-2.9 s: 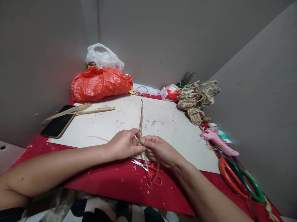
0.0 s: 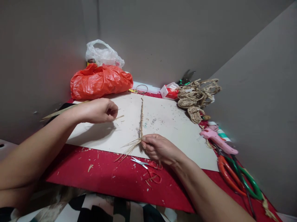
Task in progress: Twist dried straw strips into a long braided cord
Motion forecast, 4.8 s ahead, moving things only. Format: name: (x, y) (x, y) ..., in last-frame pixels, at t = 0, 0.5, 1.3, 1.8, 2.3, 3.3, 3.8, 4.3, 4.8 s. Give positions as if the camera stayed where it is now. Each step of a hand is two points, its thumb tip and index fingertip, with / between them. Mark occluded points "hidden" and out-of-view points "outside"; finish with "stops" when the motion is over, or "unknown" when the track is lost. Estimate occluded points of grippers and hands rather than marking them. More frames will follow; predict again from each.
left hand: (112, 121)/(113, 122) (138, 144)/(137, 143) (144, 138)/(141, 135) (144, 139)/(141, 142) (140, 139)/(139, 139) (140, 139)/(140, 140) (140, 138)/(141, 141) (142, 141)/(143, 144) (140, 140)/(143, 145)

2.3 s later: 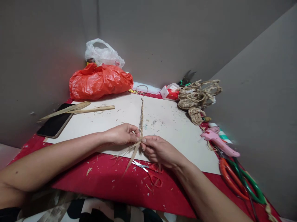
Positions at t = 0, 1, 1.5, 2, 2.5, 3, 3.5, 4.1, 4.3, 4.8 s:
left hand: (141, 141)/(140, 141) (140, 142)/(141, 143) (140, 140)/(141, 144) (142, 143)/(143, 146) (140, 142)/(143, 148) (137, 141)/(138, 147) (139, 142)/(141, 143) (143, 151)/(145, 143) (136, 135)/(138, 134) (140, 141)/(139, 147)

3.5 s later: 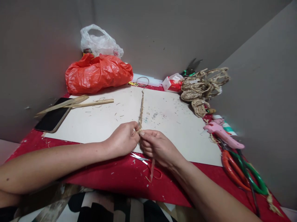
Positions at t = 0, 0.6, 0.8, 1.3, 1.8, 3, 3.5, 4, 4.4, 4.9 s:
braided straw cord: (141, 114) (142, 117) (143, 121) (141, 119) stops
left hand: (138, 135)/(140, 136) (141, 144)/(144, 136) (135, 128)/(137, 127) (139, 134)/(138, 141) (143, 136)/(137, 141) (146, 136)/(139, 140) (144, 133)/(137, 139) (142, 136)/(138, 141) (129, 129)/(128, 134) (86, 99)/(83, 98)
right hand: (140, 132)/(149, 141) (141, 133)/(146, 140) (142, 133)/(142, 138) (141, 134)/(143, 142) (140, 137)/(146, 146) (139, 155)/(147, 166) (141, 131)/(139, 139) (139, 133)/(147, 144) (140, 133)/(148, 144) (141, 132)/(151, 144)

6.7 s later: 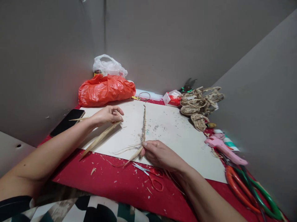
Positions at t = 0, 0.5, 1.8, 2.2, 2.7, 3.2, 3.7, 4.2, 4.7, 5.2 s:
short dried straw strip: (100, 139) (104, 130) stops
long dried straw strip: (80, 120) (96, 117) (133, 135) (135, 157) (120, 170) (119, 160) (124, 162) (128, 164) (128, 152) (86, 100)
left hand: (122, 120)/(122, 116) (110, 116)/(109, 115) (134, 139)/(135, 137) (137, 149)/(142, 148) (139, 143)/(139, 137) (142, 144)/(141, 138) (142, 144)/(141, 138) (141, 144)/(141, 137) (141, 130)/(144, 115) (98, 85)/(98, 79)
right hand: (143, 142)/(142, 156) (143, 143)/(142, 156) (144, 140)/(149, 152) (141, 142)/(143, 155) (145, 140)/(152, 152) (143, 141)/(149, 153) (142, 141)/(150, 152) (142, 142)/(141, 152) (140, 144)/(138, 153) (140, 147)/(140, 155)

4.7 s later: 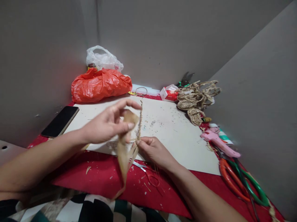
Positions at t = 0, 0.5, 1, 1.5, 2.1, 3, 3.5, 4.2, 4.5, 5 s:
long dried straw strip: (123, 151) (77, 96) (74, 82) (58, 119) stops
left hand: (135, 127)/(139, 111) (90, 80)/(89, 72) (83, 78)/(85, 73) (141, 147)/(136, 142) (136, 137)/(134, 137) (138, 138)/(137, 140) (135, 139)/(135, 142) (134, 140)/(135, 144) (136, 142)/(137, 142) (137, 149)/(138, 142)
right hand: (135, 141)/(134, 150) (135, 144)/(136, 152) (138, 145)/(146, 152) (139, 138)/(146, 149) (139, 139)/(136, 146) (138, 140)/(134, 148) (138, 140)/(136, 149) (136, 141)/(141, 150) (139, 142)/(148, 149) (139, 144)/(147, 150)

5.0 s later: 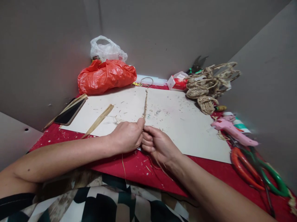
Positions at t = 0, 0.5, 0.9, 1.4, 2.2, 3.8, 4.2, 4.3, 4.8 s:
braided straw cord: (145, 107) (145, 108) (144, 114) (142, 113) (143, 112) (142, 113) (141, 114) stops
left hand: (140, 133)/(141, 128) (139, 135)/(142, 129) (141, 130)/(141, 131) (141, 126)/(139, 133) (142, 125)/(141, 131) (140, 129)/(139, 135) (141, 129)/(133, 133) (143, 131)/(138, 135) (143, 129)/(136, 132)
right hand: (141, 128)/(149, 135) (140, 128)/(149, 135) (141, 129)/(144, 133) (140, 128)/(140, 134) (142, 128)/(143, 134) (146, 131)/(149, 140) (138, 137)/(136, 143) (137, 140)/(136, 144) (138, 125)/(138, 135)

